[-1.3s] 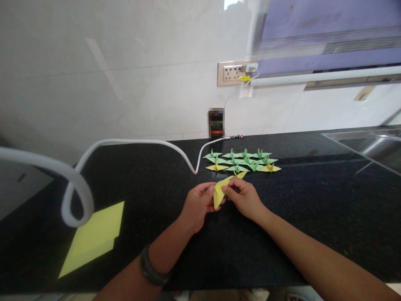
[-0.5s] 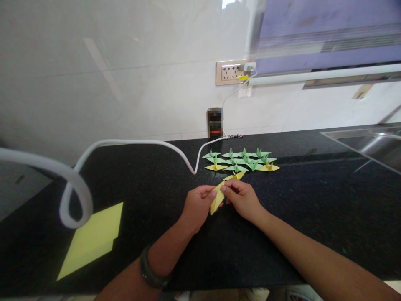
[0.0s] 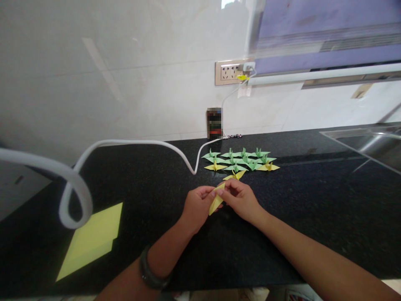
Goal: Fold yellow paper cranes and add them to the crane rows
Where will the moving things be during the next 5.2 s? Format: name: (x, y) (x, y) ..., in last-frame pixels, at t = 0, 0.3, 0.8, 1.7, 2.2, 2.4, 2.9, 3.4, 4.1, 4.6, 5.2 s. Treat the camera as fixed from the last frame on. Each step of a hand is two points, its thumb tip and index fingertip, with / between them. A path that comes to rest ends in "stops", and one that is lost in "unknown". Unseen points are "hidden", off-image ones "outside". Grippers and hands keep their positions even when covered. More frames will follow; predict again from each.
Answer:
partly folded yellow paper crane: (217, 201) (218, 202) (219, 203) (220, 197) (220, 195) (221, 191) (223, 188) (222, 190) (220, 194) stops
left hand: (219, 191)/(220, 191) (220, 192)/(222, 193) (221, 194)/(222, 195) (220, 195)/(218, 186) (222, 195)/(221, 198) (224, 200)/(225, 202) (227, 204)/(228, 197) (224, 199)/(225, 202) (222, 194)/(223, 198) (218, 191)/(219, 193) (221, 192)/(220, 197)
right hand: (219, 191)/(218, 191) (220, 190)/(219, 192) (222, 186)/(223, 195) (223, 186)/(224, 192) (220, 190)/(223, 194) (222, 187)/(226, 192) (224, 185)/(231, 191) (222, 188)/(222, 192) (226, 182)/(230, 191) (220, 191)/(223, 195) (219, 193)/(221, 195)

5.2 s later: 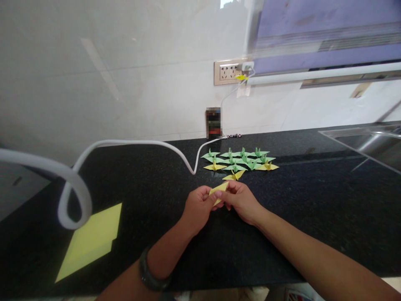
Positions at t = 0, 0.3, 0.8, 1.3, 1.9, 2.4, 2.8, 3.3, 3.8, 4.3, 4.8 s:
partly folded yellow paper crane: (218, 191) (221, 194) (220, 201) (216, 191) (219, 191) (218, 193) (218, 192) stops
left hand: (220, 192)/(219, 196) (221, 194)/(220, 200) (216, 195)/(221, 195) (220, 193)/(219, 195) (220, 198)/(219, 201) (220, 193)/(220, 193) (219, 193)/(223, 191) (218, 192)/(224, 192) (219, 192)/(224, 190) (219, 193)/(225, 191) (218, 192)/(221, 185)
right hand: (218, 193)/(220, 195) (229, 177)/(230, 190) (222, 191)/(218, 188) (221, 189)/(222, 189) (224, 188)/(223, 182) (225, 186)/(222, 182) (226, 185)/(222, 180) (225, 186)/(219, 178) (225, 186)/(219, 177) (225, 186)/(220, 183) (226, 183)/(225, 184)

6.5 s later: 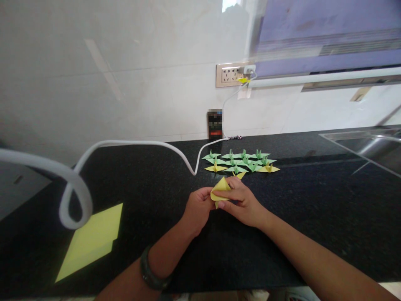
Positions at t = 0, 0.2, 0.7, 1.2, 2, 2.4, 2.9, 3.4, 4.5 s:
left hand: (221, 195)/(223, 191) (218, 192)/(223, 188) (219, 194)/(222, 190) (210, 185)/(221, 188) (214, 188)/(222, 191) (213, 188)/(219, 194) (213, 188)/(219, 194) (210, 187)/(217, 190) (214, 190)/(218, 191)
right hand: (220, 204)/(212, 193) (225, 198)/(214, 190) (223, 199)/(214, 195) (223, 196)/(214, 191) (222, 196)/(218, 194) (216, 215)/(213, 198) (218, 204)/(214, 203) (227, 187)/(226, 185) (223, 187)/(220, 193)

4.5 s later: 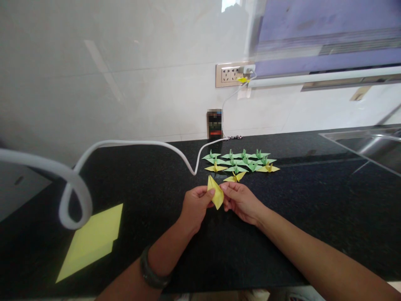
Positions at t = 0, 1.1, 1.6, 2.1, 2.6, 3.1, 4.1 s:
partly folded yellow paper crane: (216, 192) (217, 201) (214, 198) (212, 187) (218, 192) stops
left hand: (214, 190)/(218, 190) (214, 190)/(217, 191) (213, 190)/(215, 191) (208, 186)/(204, 184) (216, 193)/(212, 189) (221, 195)/(218, 189) (220, 195)/(216, 186)
right hand: (223, 187)/(220, 193) (219, 193)/(220, 199) (221, 188)/(221, 197) (220, 193)/(223, 199) (224, 191)/(227, 196) (224, 191)/(220, 190) (229, 185)/(222, 183)

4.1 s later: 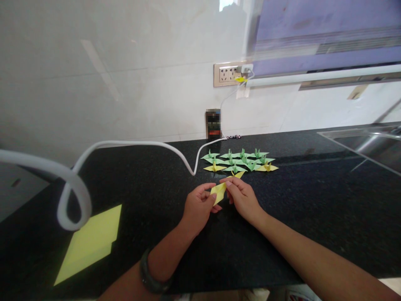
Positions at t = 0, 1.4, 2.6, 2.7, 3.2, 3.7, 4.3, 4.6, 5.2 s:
partly folded yellow paper crane: (219, 192) (221, 194) (220, 198) (220, 198) (217, 197) (215, 199) (216, 202) stops
left hand: (219, 194)/(215, 186) (221, 196)/(217, 183) (220, 195)/(218, 192) (219, 195)/(218, 192) (215, 190)/(213, 194) (214, 189)/(218, 193) (217, 192)/(221, 193) (218, 192)/(222, 197) (219, 195)/(219, 199)
right hand: (227, 185)/(221, 182) (218, 191)/(219, 192) (219, 193)/(218, 194) (219, 193)/(218, 194) (220, 189)/(215, 187) (222, 188)/(213, 186) (220, 190)/(213, 189) (220, 190)/(213, 188) (222, 190)/(220, 187)

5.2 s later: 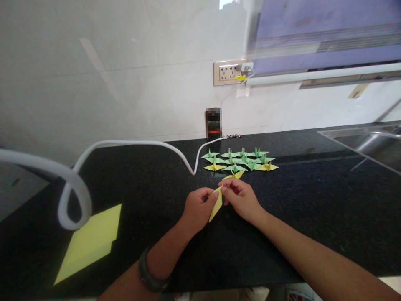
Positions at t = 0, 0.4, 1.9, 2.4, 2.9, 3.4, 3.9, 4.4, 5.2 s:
partly folded yellow paper crane: (217, 203) (216, 204) (218, 206) (217, 195) (212, 191) (211, 192) (215, 203) (216, 205) (218, 207)
left hand: (219, 194)/(219, 199) (218, 194)/(219, 199) (219, 196)/(220, 201) (222, 198)/(220, 192) (213, 192)/(207, 178) (213, 187)/(216, 189) (218, 195)/(220, 197) (220, 195)/(222, 198) (221, 198)/(226, 202)
right hand: (222, 189)/(219, 186) (222, 188)/(221, 188) (222, 187)/(222, 196) (222, 188)/(226, 193) (220, 194)/(224, 199) (217, 192)/(221, 201) (220, 190)/(219, 193) (219, 191)/(218, 195) (220, 189)/(217, 191)

